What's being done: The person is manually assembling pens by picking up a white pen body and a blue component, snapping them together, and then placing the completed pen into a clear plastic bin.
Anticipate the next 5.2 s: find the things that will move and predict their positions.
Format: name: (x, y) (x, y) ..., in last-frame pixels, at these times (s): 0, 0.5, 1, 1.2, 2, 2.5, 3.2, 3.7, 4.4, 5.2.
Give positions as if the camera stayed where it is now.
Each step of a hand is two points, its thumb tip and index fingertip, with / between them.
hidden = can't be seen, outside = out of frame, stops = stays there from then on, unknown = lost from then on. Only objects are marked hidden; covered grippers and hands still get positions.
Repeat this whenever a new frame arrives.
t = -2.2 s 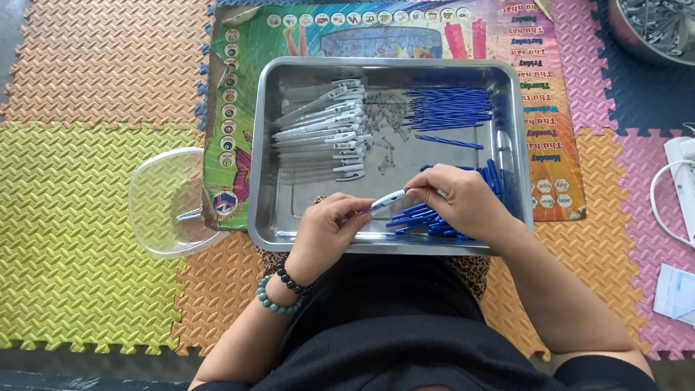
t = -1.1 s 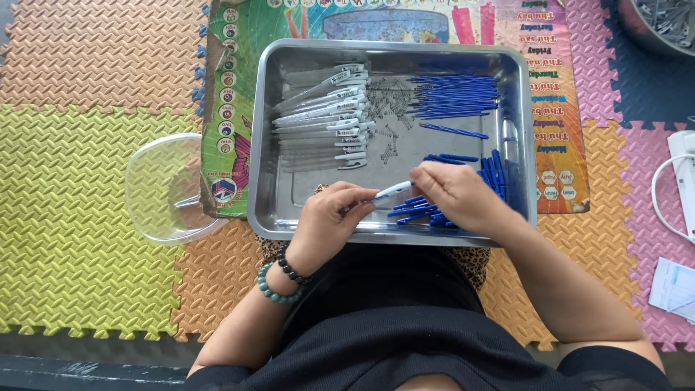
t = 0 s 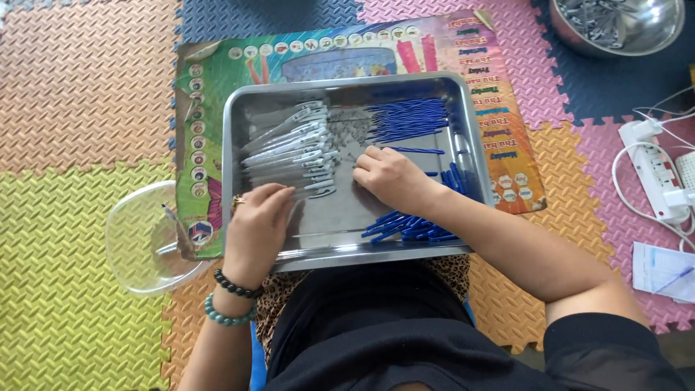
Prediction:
white and clear pen body: (304, 195) (303, 201) (307, 203) (306, 201) (339, 197) (342, 202) (341, 200) (339, 198) (328, 198) (336, 200)
white and clear pen body: (302, 188) (302, 188) (305, 197) (305, 196) (305, 203) stops
left hand: (289, 203)/(293, 189) (290, 213)/(290, 195) (292, 218)/(291, 200) (293, 214)/(294, 205) (322, 214)/(332, 196) (321, 216)/(334, 200) (324, 217)/(336, 200) (327, 222)/(335, 200) (324, 221)/(325, 191) (327, 223)/(332, 197)
right hand: (358, 177)/(356, 174) (356, 179)/(357, 174) (358, 175)/(356, 169) (357, 171)/(358, 165) (364, 184)/(356, 174) (372, 183)/(360, 176) (370, 188)/(357, 180) (363, 190)/(343, 175) (431, 160)/(432, 156) (433, 158)/(437, 158)

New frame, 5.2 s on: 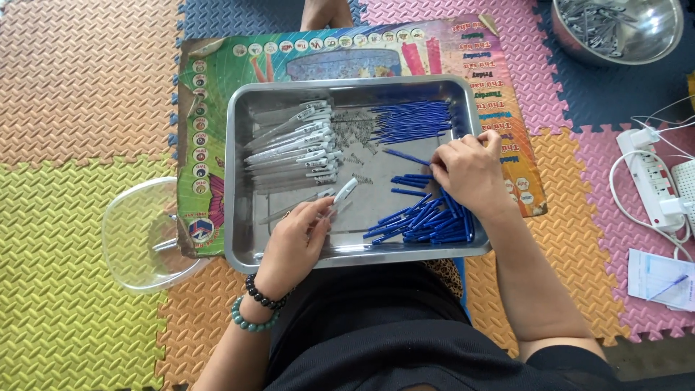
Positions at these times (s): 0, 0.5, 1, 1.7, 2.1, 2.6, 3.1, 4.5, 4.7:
thin blue ink refill: (410, 157) (418, 154) (399, 174) (335, 205) hidden hidden hidden hidden hidden
thin blue ink refill: (410, 159) (391, 155) stops
blue plastic pen plunger: (409, 182) (409, 182) (409, 182) (408, 181) (403, 179) (384, 184) stops
right hand: (433, 161)/(438, 161) (432, 155)/(437, 151) (432, 158)/(429, 159) (400, 173)/(396, 167) (400, 182)/(395, 176) (387, 183)/(380, 176) (393, 172)/(386, 162) (391, 167)/(389, 181) (396, 171)/(386, 174)

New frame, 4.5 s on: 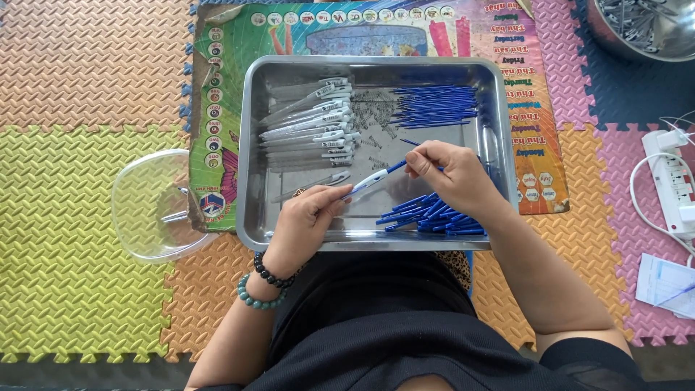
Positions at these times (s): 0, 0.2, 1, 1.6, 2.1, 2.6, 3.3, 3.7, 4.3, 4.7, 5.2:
white and clear pen body: (364, 185) (364, 184) (363, 185) (364, 187) (363, 188) (366, 192) (365, 194) (357, 185) (179, 211) stops
white and clear pen body: (317, 186) (317, 186) (317, 186) (317, 186) (317, 186) (317, 186) (317, 186) (317, 186) (317, 186) (320, 187) (347, 179)
blue plastic pen plunger: (397, 166) (399, 167) (399, 168) (399, 173) (398, 173) (394, 180) hidden hidden hidden hidden hidden
left hand: (343, 202)/(354, 188) (343, 201)/(354, 187) (343, 201)/(353, 186) (343, 201)/(354, 187) (344, 202)/(354, 188) (345, 203)/(356, 191) (345, 205)/(356, 195) (335, 202)/(348, 188) (132, 213)/(113, 195) (306, 199)/(310, 181) (325, 201)/(332, 184)
right hand: (410, 155)/(406, 169) (414, 159)/(403, 162) (413, 163)/(403, 163) (410, 167)/(401, 168) (408, 172)/(399, 164) (398, 179)/(395, 178) (398, 183)/(392, 176) (406, 170)/(402, 160) (400, 165)/(393, 161) (383, 161)/(390, 161) (388, 146)/(383, 142)

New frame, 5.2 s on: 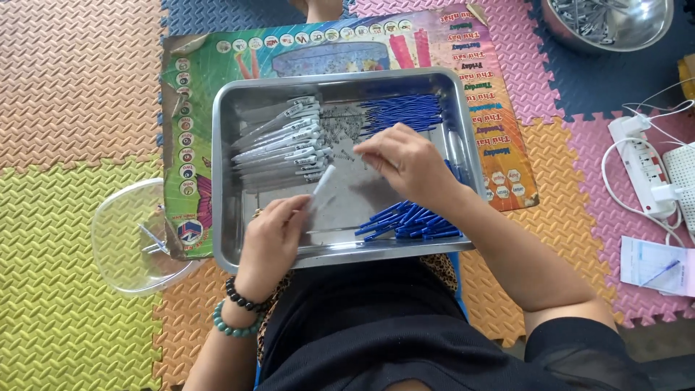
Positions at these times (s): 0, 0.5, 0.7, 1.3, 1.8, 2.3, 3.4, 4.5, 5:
white and clear pen body: (319, 192) (331, 198) (331, 198) (334, 198) (333, 198) (332, 196) (324, 194) (330, 200) (303, 187)
thin blue ink refill: hidden hidden hidden hidden hidden hidden (402, 157) (365, 168) (309, 192)
left hand: (306, 214)/(312, 197) (312, 216)/(320, 201) (311, 216)/(320, 202) (312, 217)/(321, 204) (314, 219)/(322, 206) (315, 220)/(323, 206) (314, 213)/(322, 195) (318, 217)/(327, 199) (307, 208)/(310, 189)
right hand: (362, 156)/(356, 152) (355, 181)/(347, 174) (355, 181)/(348, 172) (363, 177)/(352, 170) (361, 178)/(352, 163) (358, 181)/(347, 167) (421, 159)/(426, 156) (387, 146)/(372, 146) (402, 181)/(405, 175)

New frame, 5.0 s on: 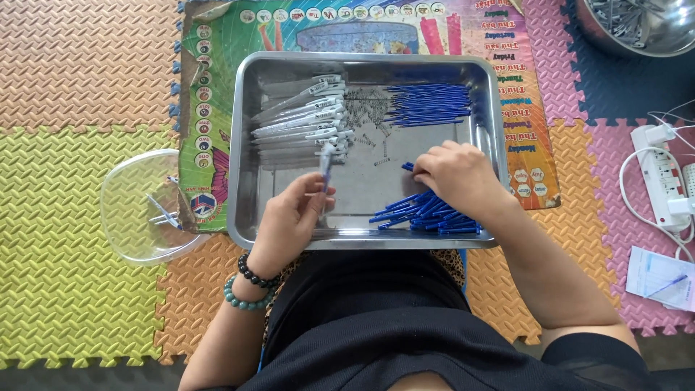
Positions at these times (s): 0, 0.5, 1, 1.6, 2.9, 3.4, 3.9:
white and clear pen body: (326, 172) (315, 168) (346, 185) (352, 187) (357, 191) (357, 193) (358, 197)
blue plastic pen plunger: (415, 168) (413, 174) (386, 165) (380, 172) hidden hidden hidden
left hand: (322, 195)/(326, 176) (316, 189)/(319, 171) (333, 201)/(342, 185) (334, 203)/(345, 187) (336, 204)/(348, 192) (337, 206)/(348, 194) (337, 208)/(349, 200)
right hand: (417, 175)/(421, 169) (422, 178)/(421, 168) (398, 164)/(390, 155) (389, 167)/(384, 160) (387, 178)/(385, 177) (383, 179)/(384, 181) (385, 190)/(384, 184)

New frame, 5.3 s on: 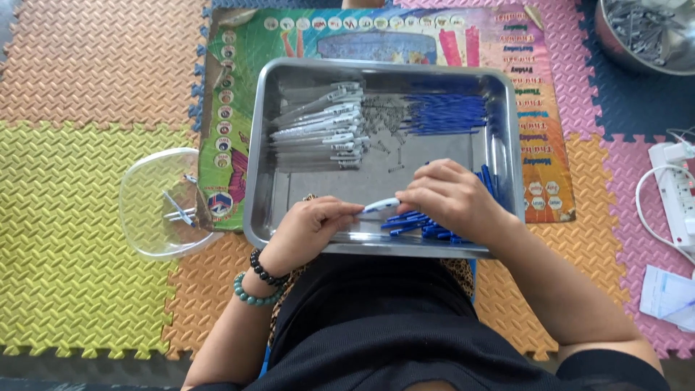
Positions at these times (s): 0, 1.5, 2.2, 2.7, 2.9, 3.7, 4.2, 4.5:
white and clear pen body: (372, 207) (167, 220) stops
white and clear pen body: hidden (321, 139) (321, 142) (385, 200) (386, 207) (387, 210) (385, 210) (373, 191)
left hand: (349, 219)/(362, 211) (301, 150)/(317, 137) (311, 149)/(313, 143) (381, 210)/(389, 189) (377, 216)/(383, 194) (379, 220)/(387, 196) (377, 220)/(386, 193) (367, 213)/(373, 182)
right hand: (398, 209)/(397, 197) (397, 216)/(390, 208) (399, 210)/(393, 205) (401, 196)/(407, 188) (401, 193)/(406, 187) (405, 203)/(406, 192) (400, 205)/(398, 200) (549, 201)/(659, 136)

